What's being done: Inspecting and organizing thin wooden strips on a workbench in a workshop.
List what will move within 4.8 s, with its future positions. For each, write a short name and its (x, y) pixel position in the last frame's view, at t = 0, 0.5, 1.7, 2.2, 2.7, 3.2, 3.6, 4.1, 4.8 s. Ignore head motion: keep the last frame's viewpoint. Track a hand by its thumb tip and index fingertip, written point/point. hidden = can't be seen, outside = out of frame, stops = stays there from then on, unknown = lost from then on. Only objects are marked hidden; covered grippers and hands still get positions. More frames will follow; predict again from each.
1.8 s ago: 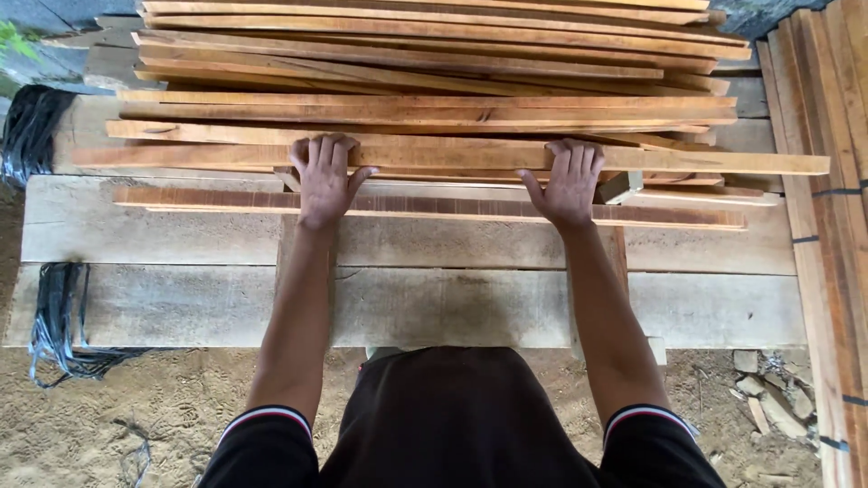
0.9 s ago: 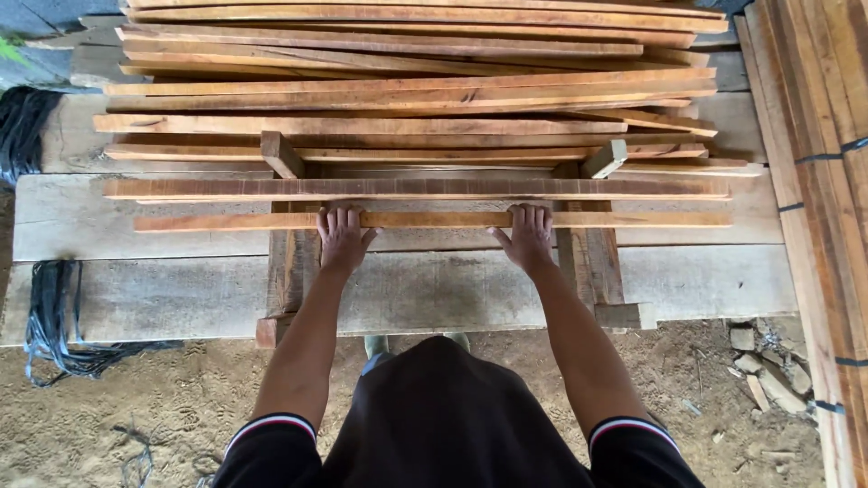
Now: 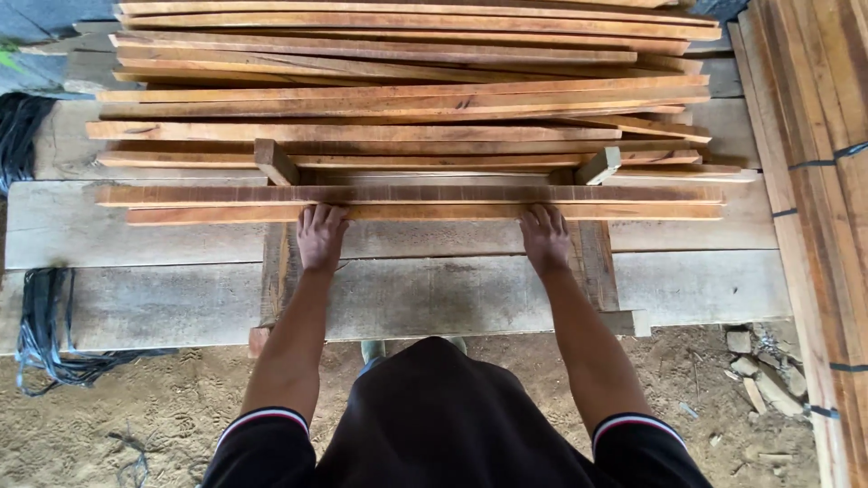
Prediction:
thin wooden strip: (427, 211) (426, 205) (443, 171) stops
left hand: (350, 224)/(346, 213) (349, 216)/(345, 210) (369, 177)/(354, 165) (378, 167)/(358, 170) (400, 163)/(379, 172) (401, 153)/(382, 160) (395, 154)/(370, 163) (396, 156)/(377, 169) (397, 149)/(380, 160)
right hand: (522, 217)/(523, 212) (518, 210)/(522, 204) (486, 163)/(494, 154) (488, 155)/(504, 180) (509, 159)/(522, 180) (512, 158)/(524, 182) (499, 154)/(523, 175) (499, 156)/(520, 175) (505, 148)/(519, 164)

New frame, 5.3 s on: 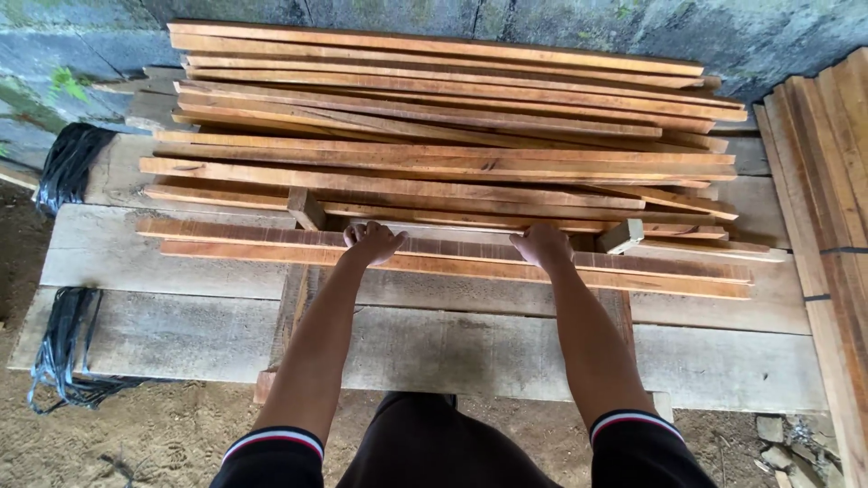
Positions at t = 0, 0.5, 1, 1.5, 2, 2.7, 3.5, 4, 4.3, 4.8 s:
left hand: (407, 234)/(391, 239) (409, 233)/(396, 240) (407, 232)/(392, 239) (410, 230)/(395, 237) (409, 228)/(384, 232) (415, 247)/(388, 234) (404, 229)/(391, 240) (399, 236)/(398, 242) (402, 217)/(388, 231) (393, 227)/(379, 241)
right hand: (514, 241)/(525, 255) (514, 241)/(525, 254) (509, 241)/(528, 255) (513, 240)/(528, 259) (512, 241)/(525, 260) (509, 241)/(523, 255) (512, 236)/(522, 251) (513, 231)/(525, 244) (510, 228)/(521, 244) (511, 211)/(525, 214)

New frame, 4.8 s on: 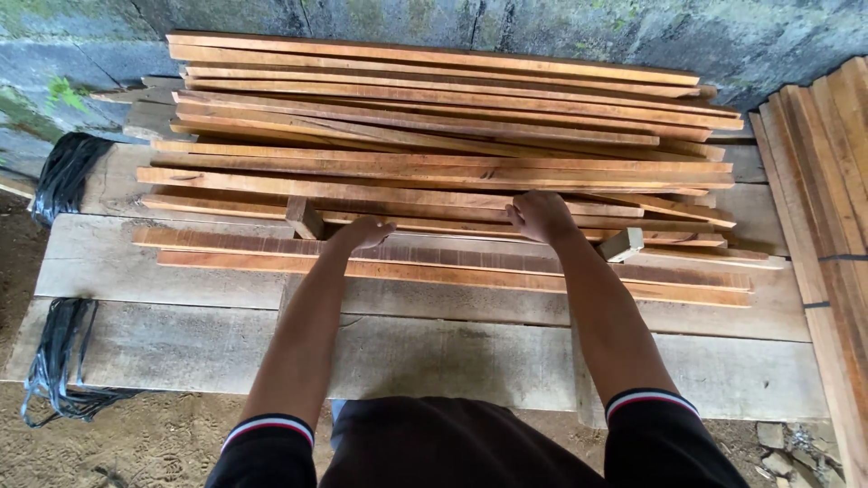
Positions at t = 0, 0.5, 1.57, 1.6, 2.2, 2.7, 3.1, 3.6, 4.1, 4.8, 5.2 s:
thin wooden strip with dark patch: (442, 159) (443, 160) (433, 157) (433, 159) (445, 213) (441, 259) (437, 292) (445, 296) (448, 295) (441, 294) (440, 294)
left hand: (396, 227)/(382, 241) (401, 165)/(395, 141) (402, 166)/(394, 151) (401, 167)/(393, 152) (395, 201)/(379, 198) (394, 263)/(378, 242) (386, 298)/(381, 275) (389, 301)/(387, 276) (376, 294)/(378, 280) (390, 299)/(388, 270) (386, 292)/(368, 286)
right hand: (512, 211)/(525, 214) (510, 176)/(526, 151) (518, 178)/(546, 166) (517, 178)/(546, 169) (552, 214)/(556, 214) (528, 273)/(545, 257) (526, 303)/(534, 286) (526, 306)/(532, 291) (535, 307)/(536, 300) (515, 307)/(524, 289) (520, 306)/(529, 287)

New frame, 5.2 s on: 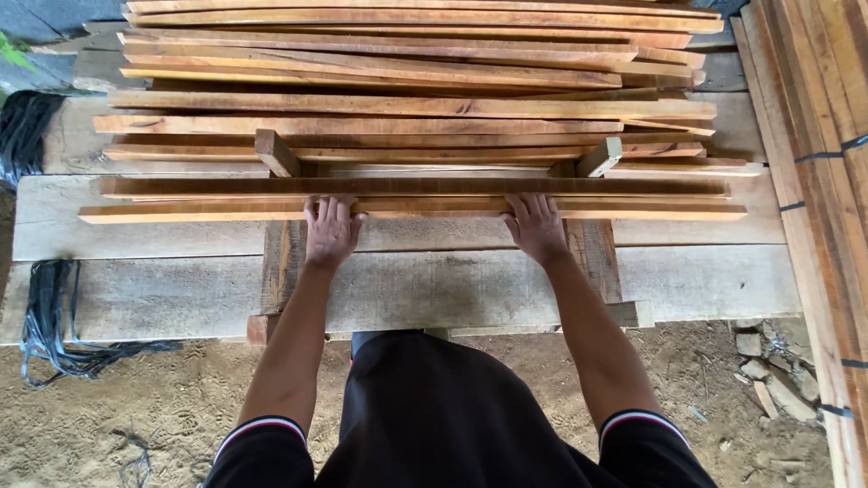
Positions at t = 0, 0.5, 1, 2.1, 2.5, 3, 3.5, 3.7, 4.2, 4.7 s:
thin wooden strip with dark patch: (418, 207) (423, 205) (420, 203) (434, 208) (431, 206) (428, 206) (428, 206) (428, 206) (435, 205) (430, 226)
left hand: (366, 213)/(347, 209) (363, 218)/(357, 197) (380, 215)/(359, 172) (397, 220)/(373, 188) (396, 219)/(372, 188) (385, 174)/(367, 197) (378, 169)/(369, 185) (383, 171)/(372, 185) (401, 215)/(383, 183) (382, 185)/(374, 181)
right hand: (500, 214)/(507, 195) (501, 212)/(508, 196) (497, 214)/(509, 175) (506, 222)/(524, 189) (507, 179)/(528, 206) (499, 173)/(520, 199) (504, 169)/(516, 192) (505, 168)/(517, 190) (513, 166)/(522, 183) (516, 165)/(522, 167)

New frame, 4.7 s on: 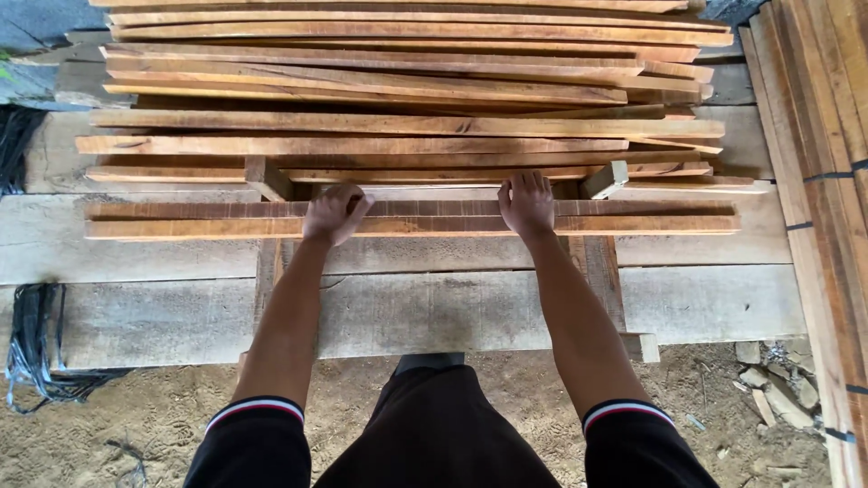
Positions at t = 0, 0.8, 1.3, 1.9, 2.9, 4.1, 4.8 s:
thin wooden strip with knot: (410, 125) (410, 125) (410, 132) (397, 151) (405, 320) stops
left hand: (368, 203)/(359, 197) (344, 148)/(331, 125) (352, 146)/(338, 131) (335, 144)/(315, 131) (360, 305)/(345, 283) (334, 308)/(337, 292) (334, 305)/(337, 290)
right hand: (506, 183)/(512, 185) (508, 154)/(515, 123) (502, 145)/(514, 121) (524, 150)/(538, 136) (505, 301)/(520, 280) (532, 299)/(536, 292) (526, 298)/(535, 291)

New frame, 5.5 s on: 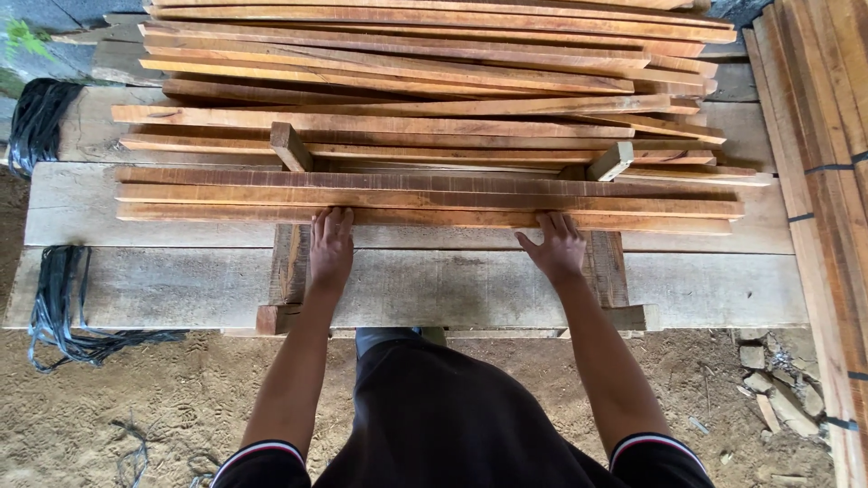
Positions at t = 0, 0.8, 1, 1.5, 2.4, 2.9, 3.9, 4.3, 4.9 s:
left hand: (348, 233)/(350, 209) (423, 247)/(451, 217) (408, 237)/(426, 215) (359, 219)/(371, 207) (367, 220)/(375, 204) (361, 227)/(368, 204) (374, 234)/(354, 188) (372, 230)/(354, 189) (373, 221)/(360, 186)
right hand: (516, 230)/(538, 221) (470, 227)/(461, 210) (490, 222)/(480, 214) (518, 227)/(524, 216) (493, 219)/(518, 216) (496, 222)/(521, 197) (501, 228)/(526, 194) (503, 220)/(528, 190) (493, 199)/(515, 194)

